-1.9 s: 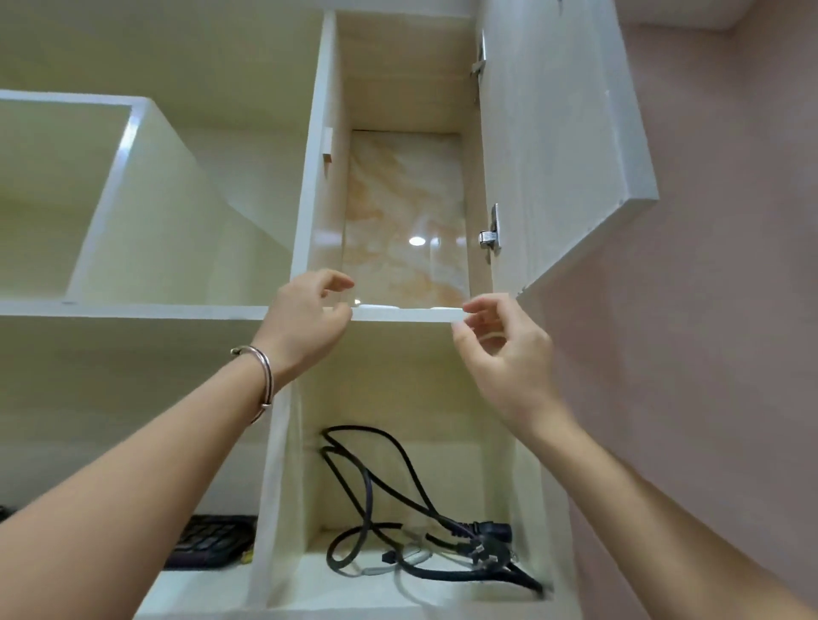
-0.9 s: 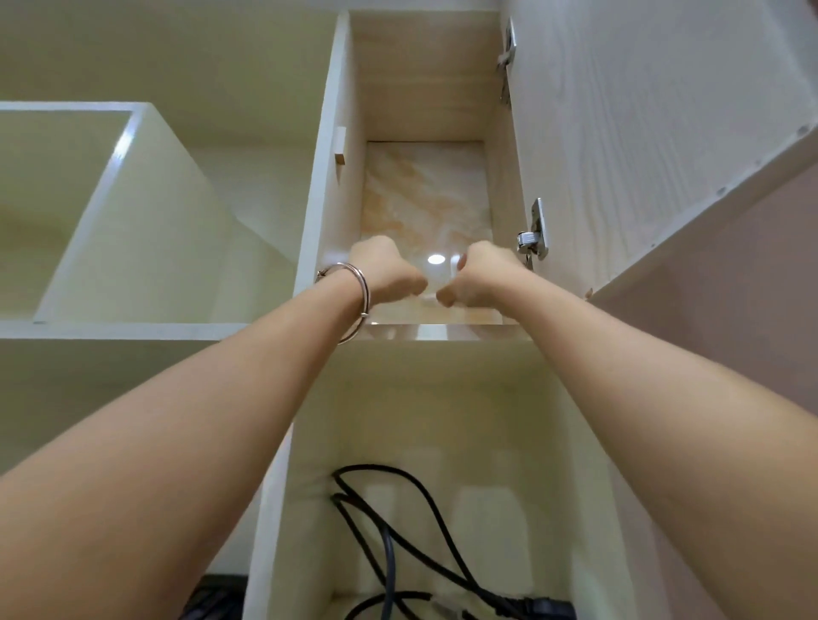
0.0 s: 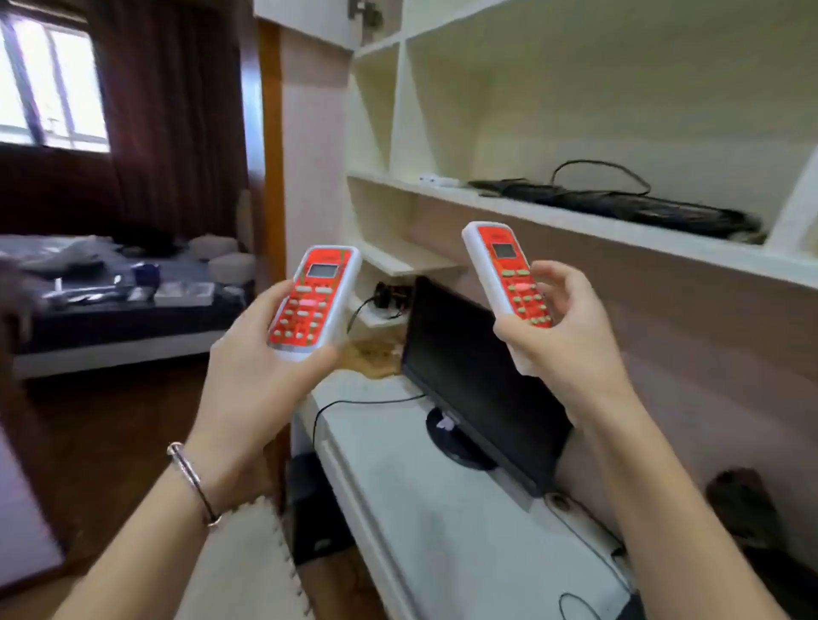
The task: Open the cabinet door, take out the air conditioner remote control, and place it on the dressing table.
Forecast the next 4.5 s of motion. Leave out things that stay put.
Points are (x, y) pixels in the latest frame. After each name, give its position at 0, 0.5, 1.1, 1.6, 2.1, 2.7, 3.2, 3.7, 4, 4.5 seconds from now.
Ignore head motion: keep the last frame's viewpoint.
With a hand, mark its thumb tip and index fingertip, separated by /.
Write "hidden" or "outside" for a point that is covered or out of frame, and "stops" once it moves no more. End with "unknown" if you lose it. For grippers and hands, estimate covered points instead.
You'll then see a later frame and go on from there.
red and white remote control: (510, 293) outside outside hidden hidden hidden hidden hidden hidden hidden
right hand: (490, 316)/(523, 258) outside outside unknown

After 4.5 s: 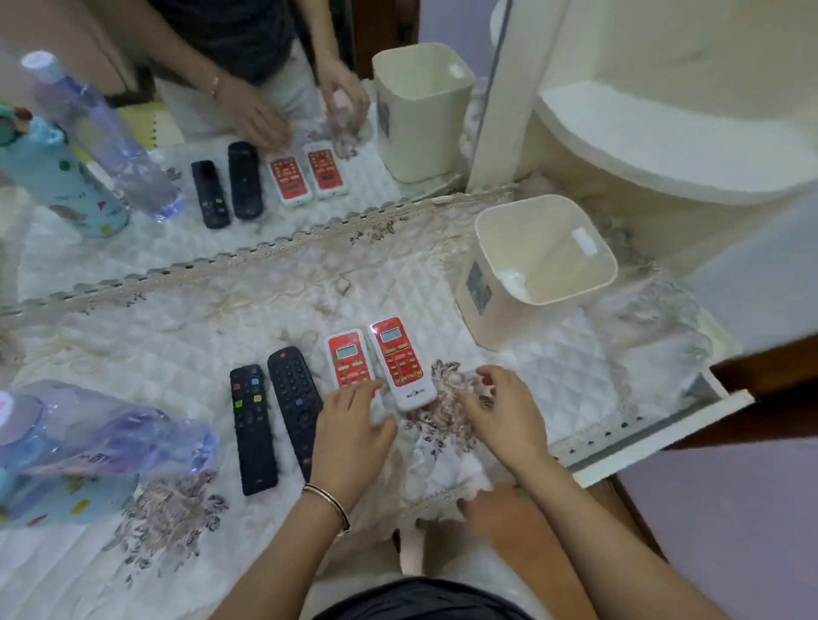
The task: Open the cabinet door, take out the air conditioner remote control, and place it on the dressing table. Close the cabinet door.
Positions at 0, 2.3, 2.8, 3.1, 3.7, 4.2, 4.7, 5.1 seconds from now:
right hand: (462, 386)/(476, 364) outside unknown

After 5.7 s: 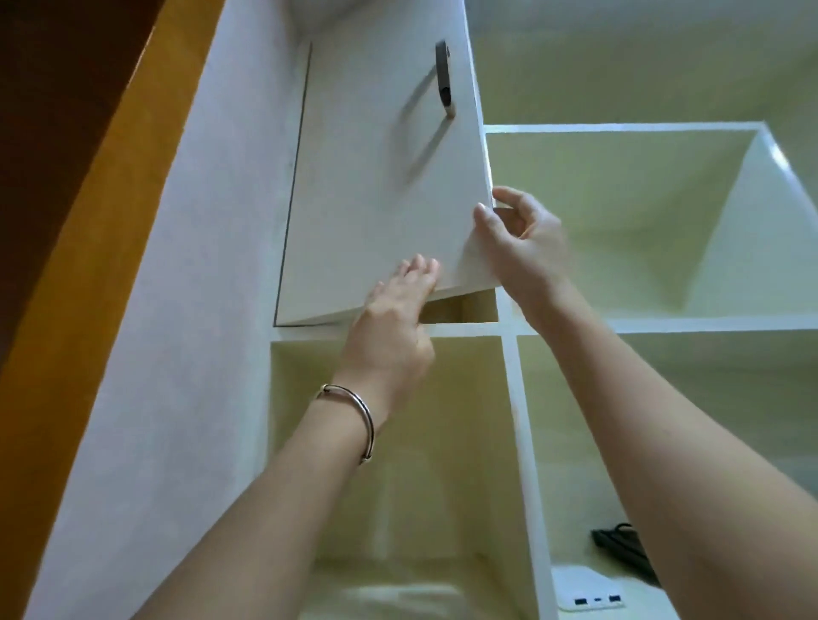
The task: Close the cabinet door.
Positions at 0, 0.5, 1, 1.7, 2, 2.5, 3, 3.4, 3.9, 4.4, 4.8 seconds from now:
white cabinet door, left-hinged: (383, 160) (384, 184) (386, 224) hidden hidden hidden hidden hidden hidden hidden hidden
left hand: (403, 319)/(434, 249) (427, 340)/(442, 283) (439, 347)/(439, 293) unknown
right hand: (476, 205)/(486, 192) (477, 257)/(503, 248) (484, 276)/(501, 264) unknown

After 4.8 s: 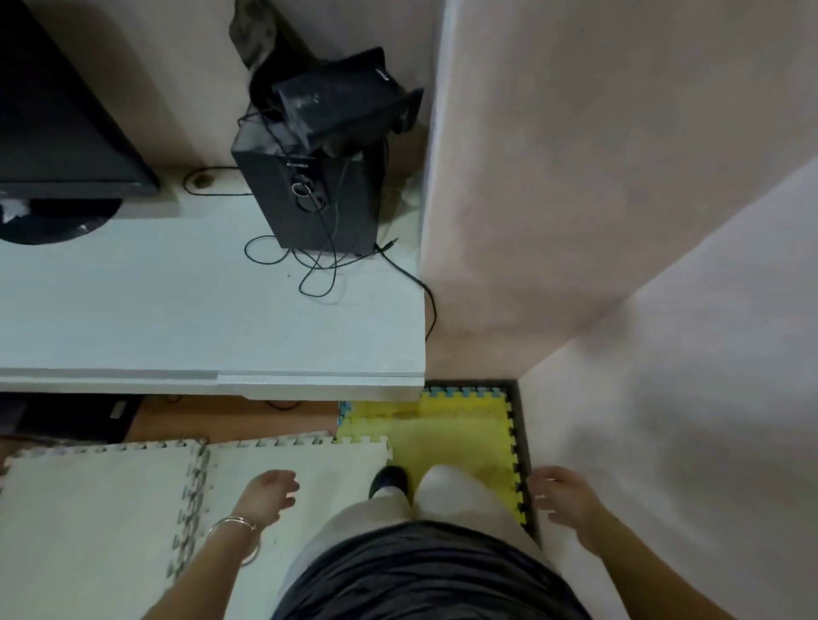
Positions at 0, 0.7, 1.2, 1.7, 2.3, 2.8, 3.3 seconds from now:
left hand: (292, 478)/(298, 479) (269, 209)/(269, 180) unknown
right hand: (535, 485)/(531, 485) (456, 185)/(449, 164) unknown

